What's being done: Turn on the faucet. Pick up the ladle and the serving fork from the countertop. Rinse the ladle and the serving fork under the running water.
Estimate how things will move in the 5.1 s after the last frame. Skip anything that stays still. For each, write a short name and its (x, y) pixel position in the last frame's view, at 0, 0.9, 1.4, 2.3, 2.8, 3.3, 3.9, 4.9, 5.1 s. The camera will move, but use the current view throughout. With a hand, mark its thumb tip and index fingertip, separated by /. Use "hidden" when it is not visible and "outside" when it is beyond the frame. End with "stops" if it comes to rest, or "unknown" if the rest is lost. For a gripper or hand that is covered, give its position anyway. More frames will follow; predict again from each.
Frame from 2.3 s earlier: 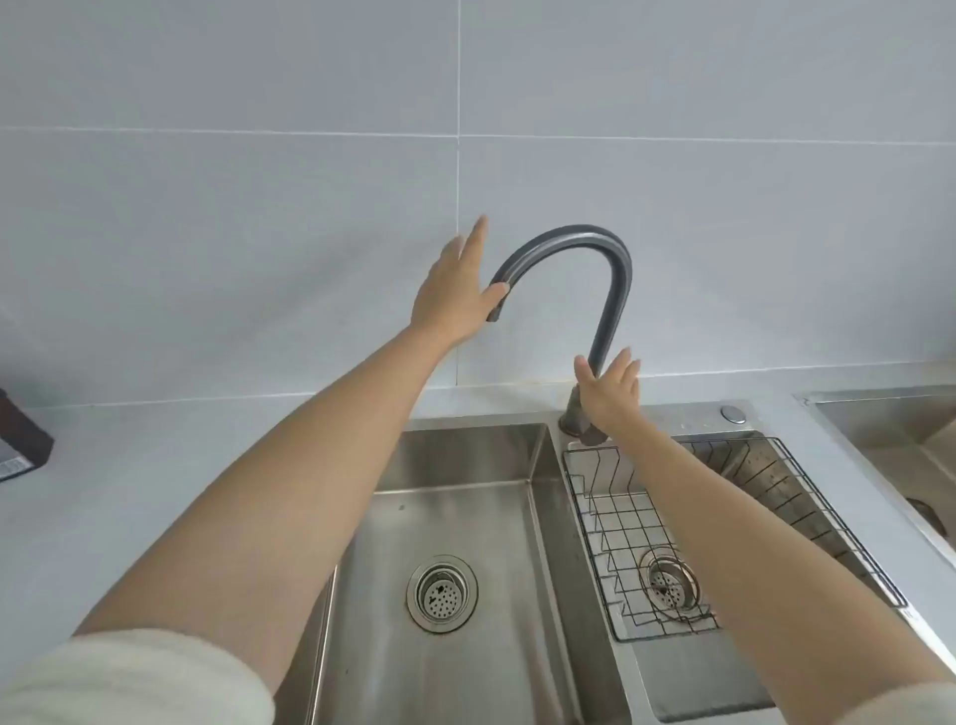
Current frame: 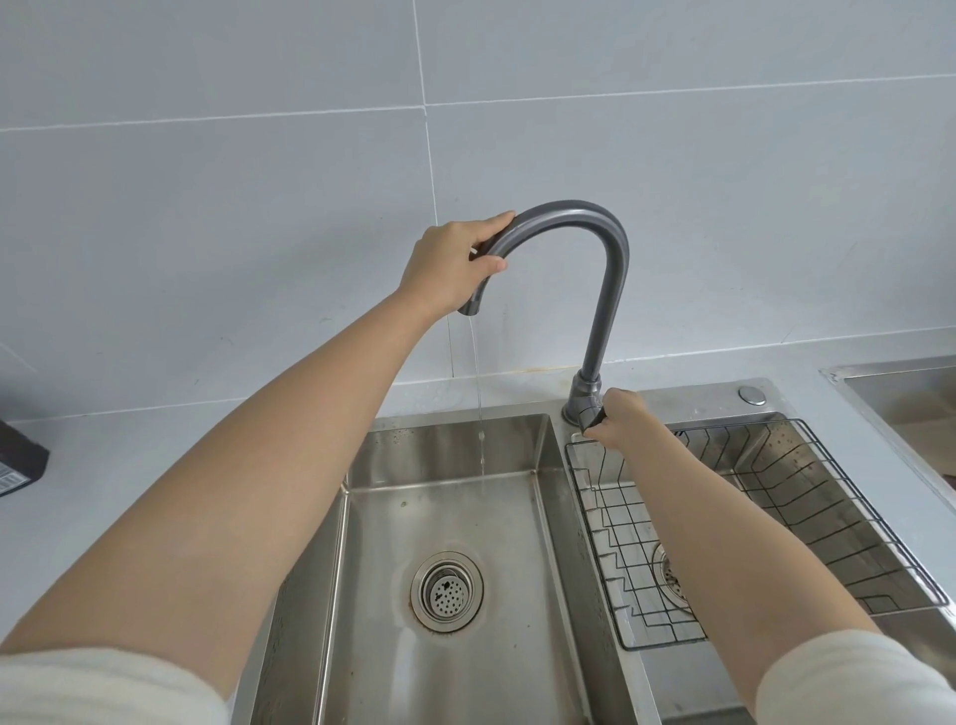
twisted metal bar spoon with fork end: hidden (167, 613) (158, 627) (143, 647) (153, 624) (259, 515) (342, 407) (378, 374) (390, 371)
left hand: (500, 262)/(508, 213) (404, 412)/(384, 353) (219, 569)/(184, 521) (131, 682)/(148, 671) (139, 657)/(156, 645) (228, 525)/(255, 510) (313, 414)/(336, 412) (361, 380)/(372, 384) (369, 378)/(380, 383)
right hand: (594, 406)/(596, 402) (489, 398)/(525, 339) (306, 491)/(323, 418) (267, 587)/(231, 597) (264, 566)/(241, 574) (341, 482)/(316, 477) (503, 370)/(499, 371) (488, 357)/(473, 368) (478, 359)/(472, 362)

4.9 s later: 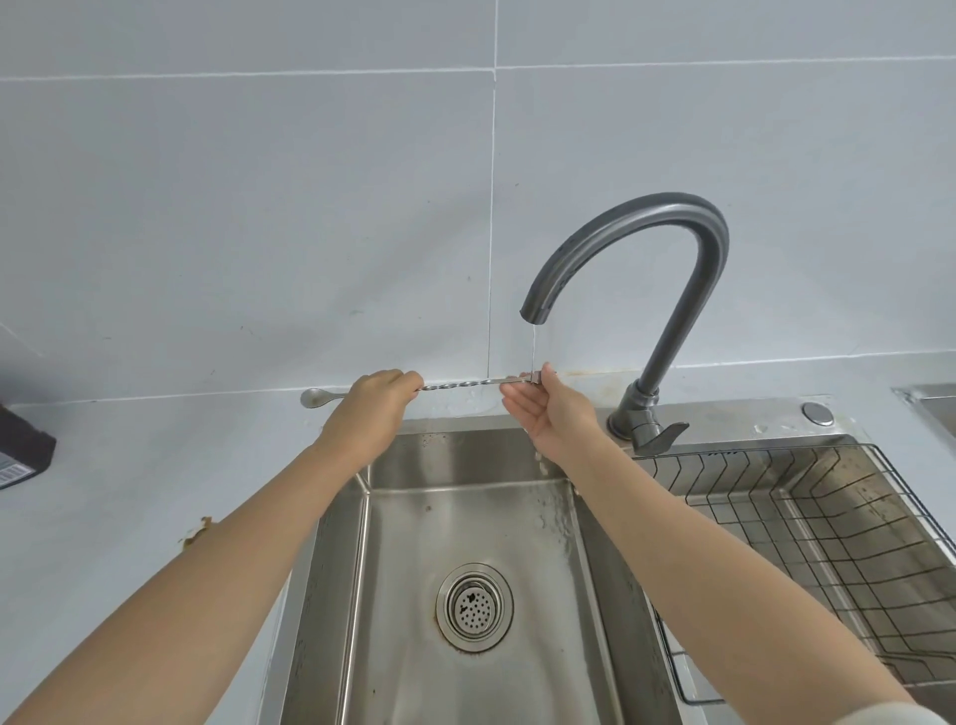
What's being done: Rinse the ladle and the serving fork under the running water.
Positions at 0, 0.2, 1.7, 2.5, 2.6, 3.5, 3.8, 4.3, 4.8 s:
twisted metal bar spoon with fork end: (426, 387) (441, 385) (446, 388) (431, 392) (431, 393) (439, 409) (439, 401) (453, 394) (480, 387)
left hand: (399, 386)/(410, 390) (409, 385)/(420, 390) (427, 376)/(422, 396) (410, 385)/(399, 398) (403, 388)/(393, 407) (415, 399)/(405, 415) (411, 393)/(404, 412) (432, 388)/(419, 407) (461, 382)/(450, 396)
right hand: (541, 365)/(525, 378) (530, 367)/(524, 372) (517, 364)/(523, 376) (524, 355)/(524, 365) (510, 364)/(526, 369) (558, 362)/(527, 374) (512, 368)/(522, 366) (497, 376)/(516, 369) (540, 353)/(529, 370)

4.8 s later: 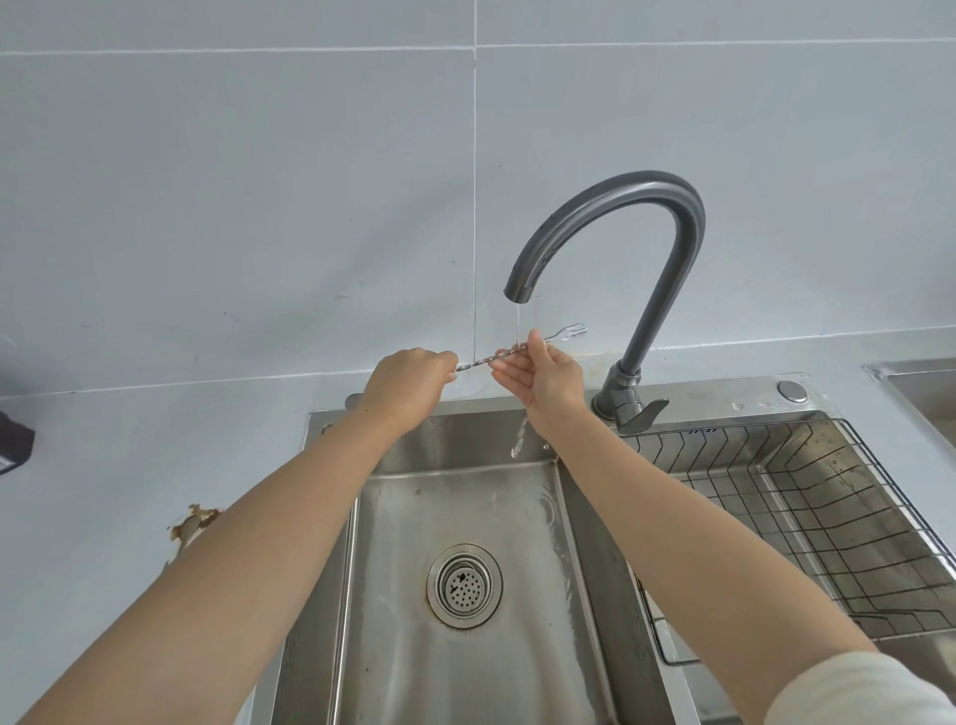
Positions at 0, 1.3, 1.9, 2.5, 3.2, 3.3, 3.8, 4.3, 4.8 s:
twisted metal bar spoon with fork end: (466, 366) (407, 382) (477, 351) (474, 311) (513, 300) (517, 301) (501, 324) (502, 355) (512, 358)
left hand: (448, 364)/(436, 378) (370, 379)/(366, 398) (423, 394)/(445, 384) (495, 342)/(487, 329) (520, 339)/(539, 334) (523, 334)/(543, 328) (503, 358)/(519, 362) (509, 385)/(511, 388) (501, 393)/(505, 394)
right hand: (525, 334)/(514, 350) (497, 370)/(512, 355) (518, 364)/(512, 368) (524, 362)/(504, 359) (541, 352)/(551, 358) (549, 339)/(550, 338) (501, 339)/(491, 330) (498, 341)/(497, 355) (515, 341)/(503, 338)

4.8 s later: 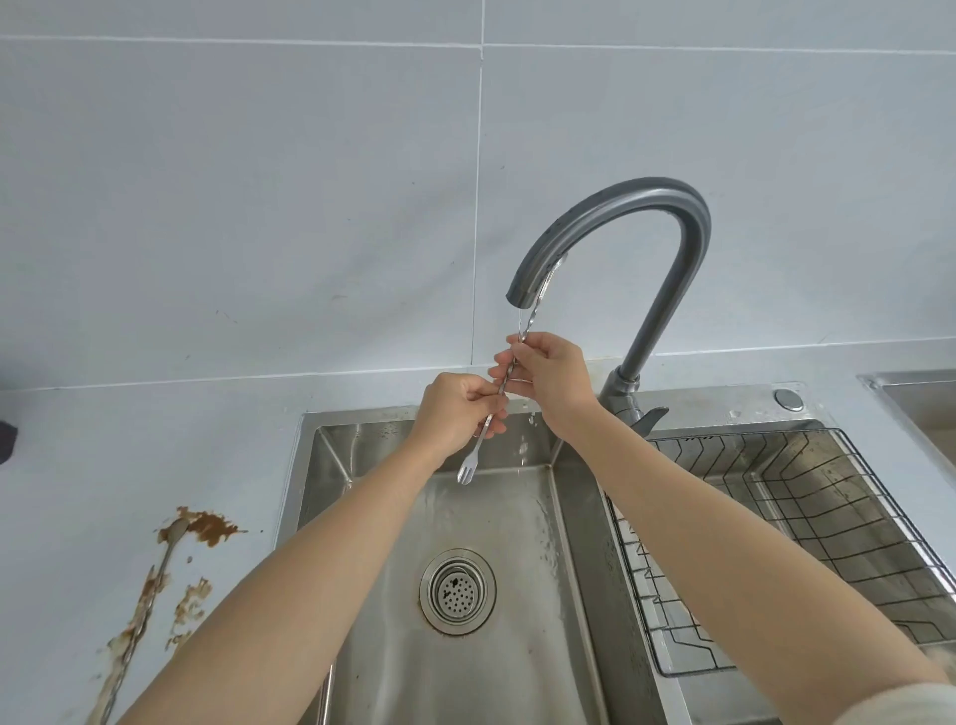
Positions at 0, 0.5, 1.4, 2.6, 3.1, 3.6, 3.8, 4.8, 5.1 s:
twisted metal bar spoon with fork end: (512, 363) (504, 382) (477, 410) (408, 425) (407, 405) (408, 401) (405, 401) (414, 409) (415, 412)
left hand: (500, 399)/(504, 399) (496, 422)/(491, 418) (464, 441)/(465, 437) (381, 440)/(382, 444) (381, 418)/(379, 419) (374, 416)/(370, 418) (371, 415)/(368, 419) (386, 421)/(381, 425) (386, 427)/(381, 429)
right hand: (515, 345)/(504, 343) (509, 352)/(514, 346) (507, 339)/(495, 354) (511, 360)/(517, 364) (517, 367)/(515, 360) (504, 357)/(503, 364) (495, 361)/(508, 361) (514, 352)/(506, 354) (524, 348)/(506, 356)

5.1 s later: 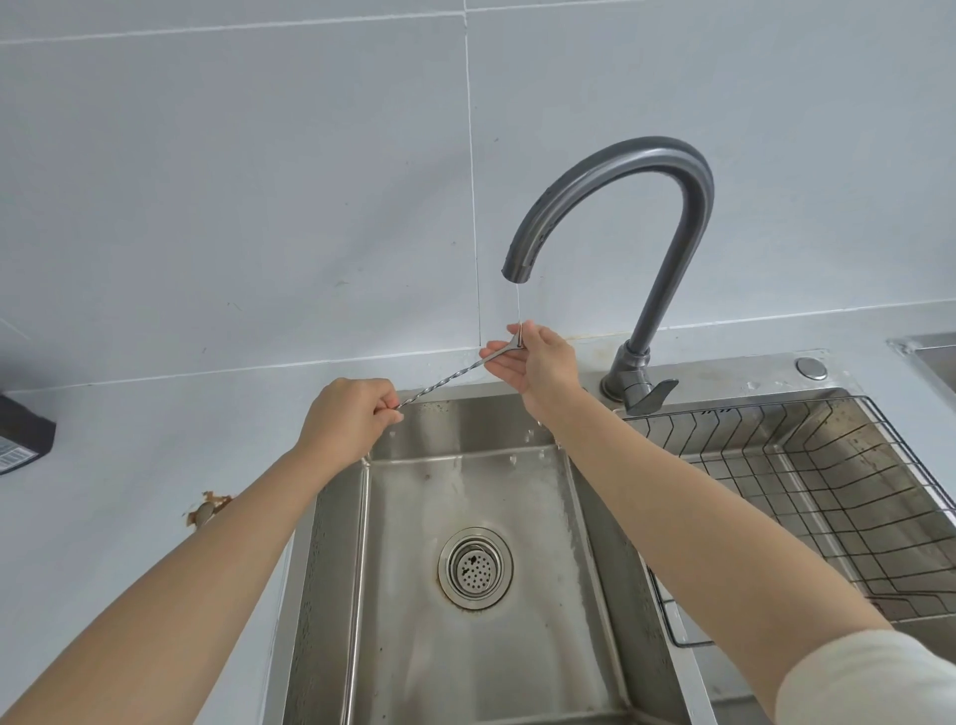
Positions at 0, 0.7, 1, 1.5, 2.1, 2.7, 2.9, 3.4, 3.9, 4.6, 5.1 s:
twisted metal bar spoon with fork end: (420, 393) (428, 398) (432, 397) (429, 393) (429, 383) (459, 372) (479, 366) (523, 315) (530, 262) (521, 361) (545, 475)
left hand: (393, 408)/(388, 411) (404, 412)/(404, 419) (407, 411)/(406, 412) (395, 404)/(390, 410) (398, 395)/(391, 401) (439, 384)/(437, 390) (462, 384)/(461, 388) (518, 354)/(525, 357) (526, 305)/(538, 310) (522, 404)/(524, 402) (547, 506)/(557, 513)
right hand: (527, 326)/(508, 333) (522, 323)/(523, 332) (523, 322)/(516, 331) (498, 338)/(509, 337) (498, 319)/(514, 320) (500, 315)/(505, 324) (512, 296)/(508, 316) (512, 316)/(516, 306) (531, 275)/(519, 262) (510, 350)/(510, 343) (541, 459)/(538, 452)

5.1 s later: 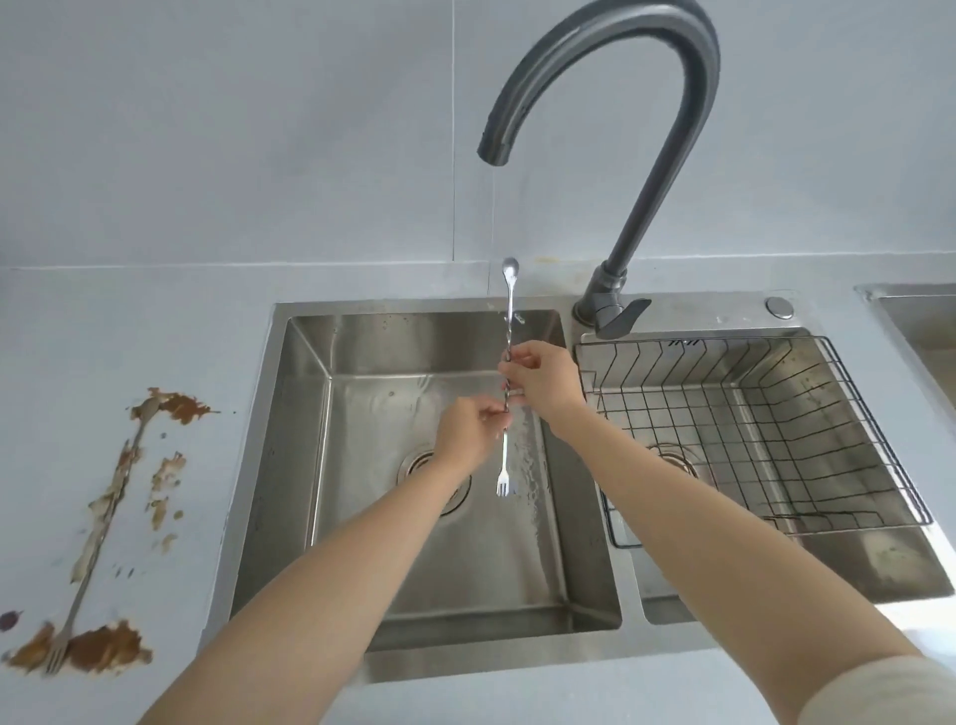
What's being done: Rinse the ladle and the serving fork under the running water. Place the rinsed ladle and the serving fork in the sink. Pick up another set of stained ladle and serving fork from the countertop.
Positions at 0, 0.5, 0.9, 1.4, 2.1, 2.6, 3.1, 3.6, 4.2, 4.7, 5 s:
twisted metal bar spoon with fork end: (506, 378) (515, 493) (522, 507) (513, 509) hidden hidden (494, 472) stops
twisted metal bar spoon with fork end: (103, 523) (103, 523) (103, 523) (103, 523) (103, 523) (94, 527) (86, 517) (263, 428) (358, 314) (378, 264) (383, 277)
left hand: (507, 416)/(517, 423) (508, 515)/(522, 521) (516, 528)/(522, 532) (495, 491)/(496, 494) (111, 506)/(116, 523) (61, 561)/(77, 545) (62, 546)/(66, 548) (232, 451)/(256, 448) (307, 316)/(332, 319) (327, 261)/(354, 256) (336, 274)/(360, 276)
right hand: (505, 370)/(503, 362) (524, 474)/(519, 468) (533, 479)/(532, 480) (510, 457)/(514, 459) (176, 432)/(192, 449) (129, 457)/(111, 454) (126, 460)/(105, 464) (293, 379)/(282, 385) (455, 282)/(463, 272) (488, 254)/(486, 250) (499, 258)/(487, 255)

